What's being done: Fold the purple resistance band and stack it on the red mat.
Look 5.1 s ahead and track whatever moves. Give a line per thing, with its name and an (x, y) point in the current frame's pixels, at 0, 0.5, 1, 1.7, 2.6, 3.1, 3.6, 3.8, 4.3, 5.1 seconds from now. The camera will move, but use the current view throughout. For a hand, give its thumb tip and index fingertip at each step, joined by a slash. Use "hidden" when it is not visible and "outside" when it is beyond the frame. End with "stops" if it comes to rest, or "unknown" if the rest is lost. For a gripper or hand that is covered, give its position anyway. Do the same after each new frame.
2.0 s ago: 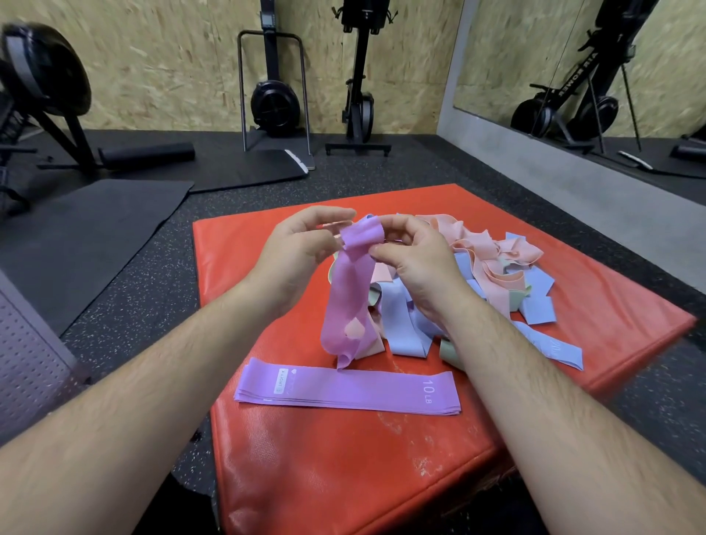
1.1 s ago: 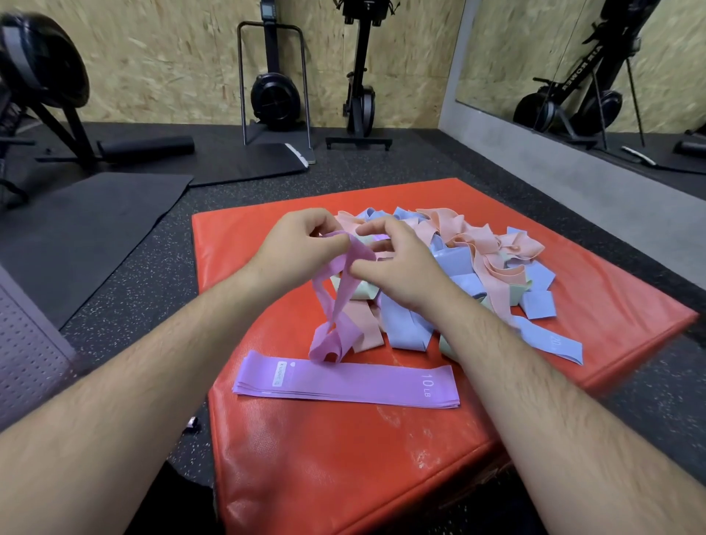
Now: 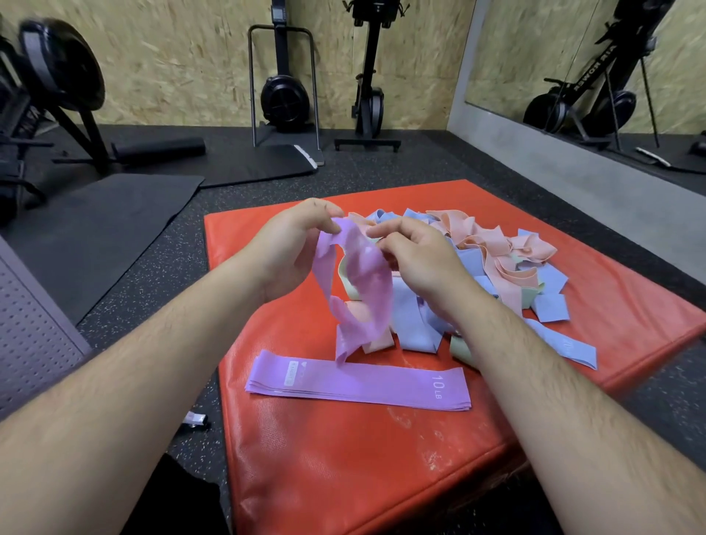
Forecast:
purple resistance band: (365, 281) (370, 289) (358, 287) (336, 264) (355, 305) (358, 374) (356, 378) stops
left hand: (335, 231)/(339, 221) (365, 239)/(357, 221) (348, 224)/(349, 208) (265, 202)/(259, 188) (251, 291)/(261, 279) (258, 357)/(264, 349) (261, 365)/(262, 363) (260, 365)/(263, 370) (354, 287)/(353, 288) (388, 245)/(385, 247)
right hand: (387, 243)/(367, 240) (365, 240)/(365, 241) (350, 252)/(370, 224) (390, 331)/(410, 329) (447, 321)/(455, 310) (455, 383)/(458, 366) (452, 389)/(450, 385) (449, 389)/(448, 386) (424, 288)/(419, 299) (423, 257)/(414, 254)

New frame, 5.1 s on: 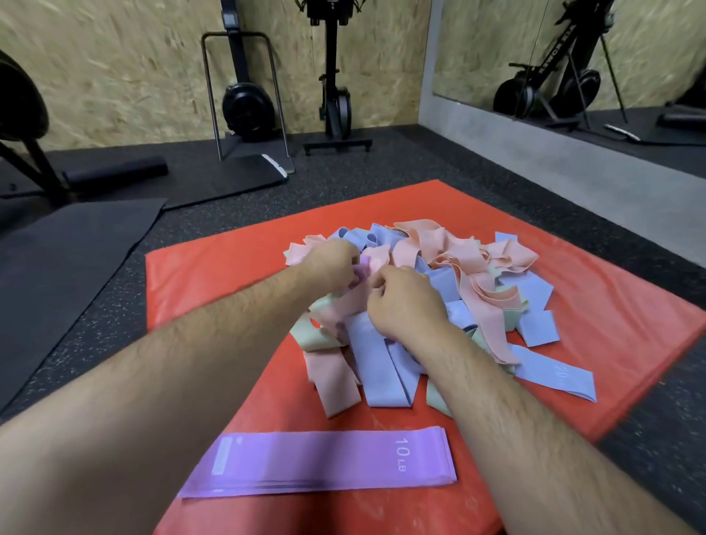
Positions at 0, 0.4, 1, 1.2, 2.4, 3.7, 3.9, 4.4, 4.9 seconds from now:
purple resistance band: (362, 267) (332, 224) (359, 223) (378, 241) (285, 323) (301, 368) (305, 364) (308, 372) (309, 335)
left hand: (349, 274)/(346, 277) (316, 213)/(315, 222) (361, 158)/(351, 170) (373, 159)/(357, 171) (261, 276)/(253, 305) (287, 299)/(285, 297) (283, 291)/(290, 293) (287, 322)/(291, 296) (198, 291)/(196, 274)
right hand: (386, 292)/(376, 287) (401, 285)/(388, 288) (390, 228)/(393, 208) (383, 203)/(392, 188) (318, 298)/(330, 320) (298, 312)/(328, 282) (304, 310)/(310, 312) (290, 345)/(289, 335) (355, 381)/(373, 367)

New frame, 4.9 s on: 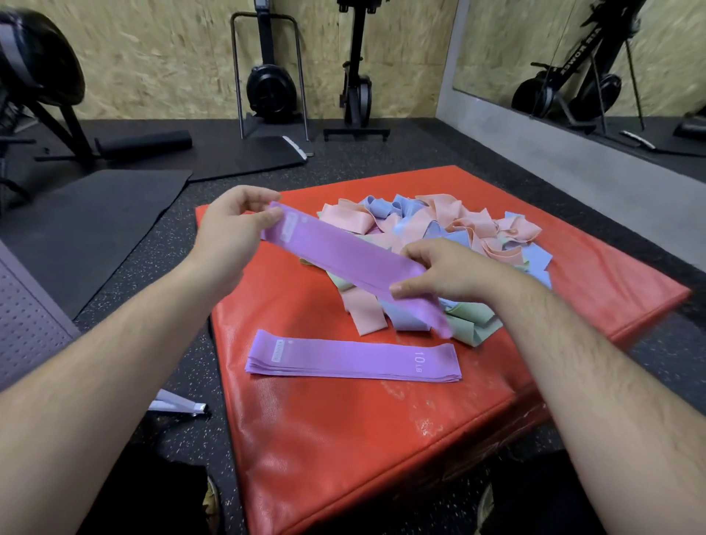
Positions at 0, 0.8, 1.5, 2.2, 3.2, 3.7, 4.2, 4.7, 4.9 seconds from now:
purple resistance band: (353, 261) (354, 323) (354, 355) (363, 359) (355, 359) stops
purple resistance band: hidden hidden hidden hidden (408, 285) (403, 286) (398, 287) (401, 283) (412, 239)
purple resistance band: hidden hidden hidden hidden hidden (378, 229) (383, 219) (388, 209) (390, 205)
left hand: (279, 212)/(280, 198) (262, 299)/(250, 289) (266, 340)/(269, 342) (317, 373)/(312, 348) (404, 256)/(385, 254) (375, 254)/(369, 248) (372, 230)/(373, 233) (374, 226)/(378, 231) (381, 188)/(384, 192)
right hand: (391, 291)/(405, 282) (462, 341)/(463, 321) (447, 359)/(441, 358) (414, 371)/(414, 351) (430, 243)/(414, 239) (389, 273)/(408, 277) (409, 269)/(414, 270) (411, 264)/(411, 265) (420, 223)/(419, 232)

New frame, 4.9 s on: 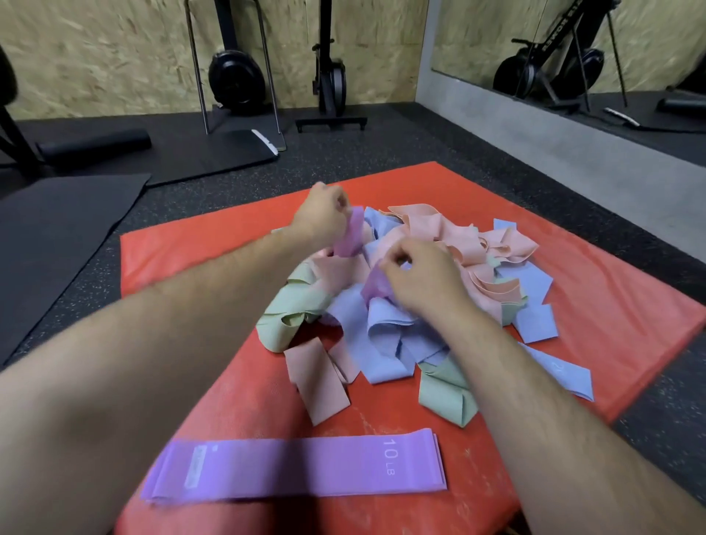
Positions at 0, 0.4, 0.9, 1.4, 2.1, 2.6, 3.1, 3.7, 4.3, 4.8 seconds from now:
purple resistance band: (377, 283) (386, 193) (366, 283) (328, 295) (301, 325) (303, 311) (317, 315) (325, 320) (317, 337) (336, 346)
purple resistance band: (351, 232) (343, 150) (307, 290) (302, 409) stops
left hand: (341, 208)/(345, 213) (314, 55)/(310, 62) (319, 216)/(328, 199) (309, 238)/(302, 244) (283, 249)/(268, 274) (249, 229)/(246, 259) (269, 241)/(264, 258) (304, 281)/(308, 281) (298, 268)/(310, 268) (304, 269)/(304, 259)
right hand: (387, 262)/(387, 273) (423, 118)/(420, 128) (381, 186)/(373, 193) (329, 214)/(326, 219) (282, 303)/(289, 293) (311, 289)/(287, 270) (321, 286)/(304, 274) (330, 266)/(316, 264) (335, 272)/(325, 265) (340, 261)/(329, 261)

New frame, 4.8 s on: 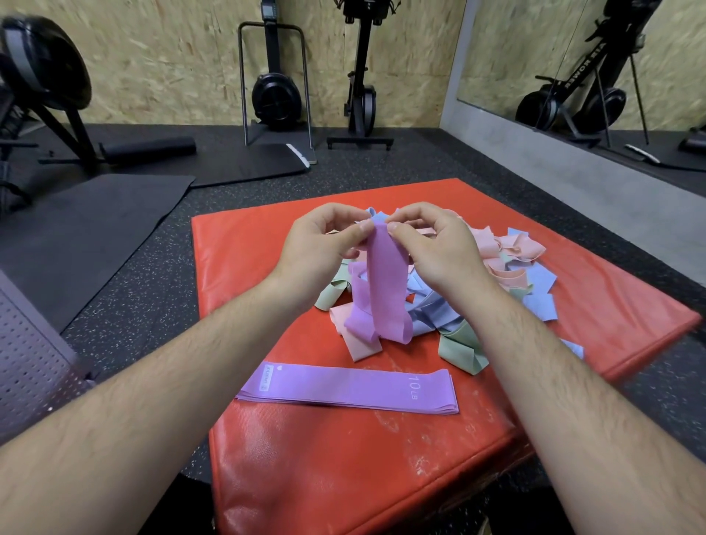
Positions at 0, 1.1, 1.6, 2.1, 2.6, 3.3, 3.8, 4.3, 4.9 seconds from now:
purple resistance band: (387, 281) (395, 278) (371, 287) (350, 268) (343, 281) (345, 345) (346, 391) (345, 393) (347, 386)
left hand: (368, 226)/(367, 221) (351, 237)/(357, 225) (355, 224)/(357, 237) (301, 207)/(307, 216) (251, 233)/(257, 242) (248, 311)/(245, 306) (246, 360)/(256, 363) (247, 369)/(257, 368) (344, 309)/(357, 280)
right hand: (394, 223)/(387, 222) (409, 213)/(401, 214) (383, 229)/(381, 220) (345, 281)/(358, 271) (411, 293)/(425, 301) (444, 351)/(458, 318) (444, 392)/(443, 384) (439, 394)/(438, 386) (385, 313)/(378, 296)

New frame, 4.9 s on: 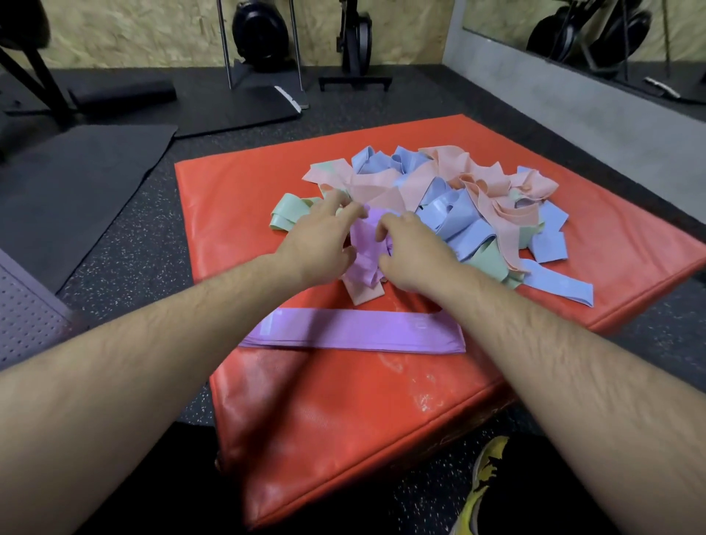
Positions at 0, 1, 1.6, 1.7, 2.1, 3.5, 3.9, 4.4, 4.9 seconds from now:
purple resistance band: (370, 243) (317, 228) (311, 222) (312, 224) (315, 206) (363, 194) (367, 201) (377, 207) (357, 211)
left hand: (344, 252)/(356, 221) (341, 157)/(330, 169) (332, 152)/(338, 174) (325, 150)/(328, 161) (329, 157)/(344, 141) (347, 127)/(370, 140) (353, 124)/(345, 110) (365, 185)/(353, 171) (359, 164)/(361, 158)
right hand: (387, 255)/(379, 238) (372, 179)/(352, 169) (369, 167)/(364, 182) (364, 165)/(359, 173) (371, 143)/(356, 150) (378, 122)/(356, 120) (377, 131)/(361, 122) (379, 146)/(379, 161) (375, 183)/(369, 151)

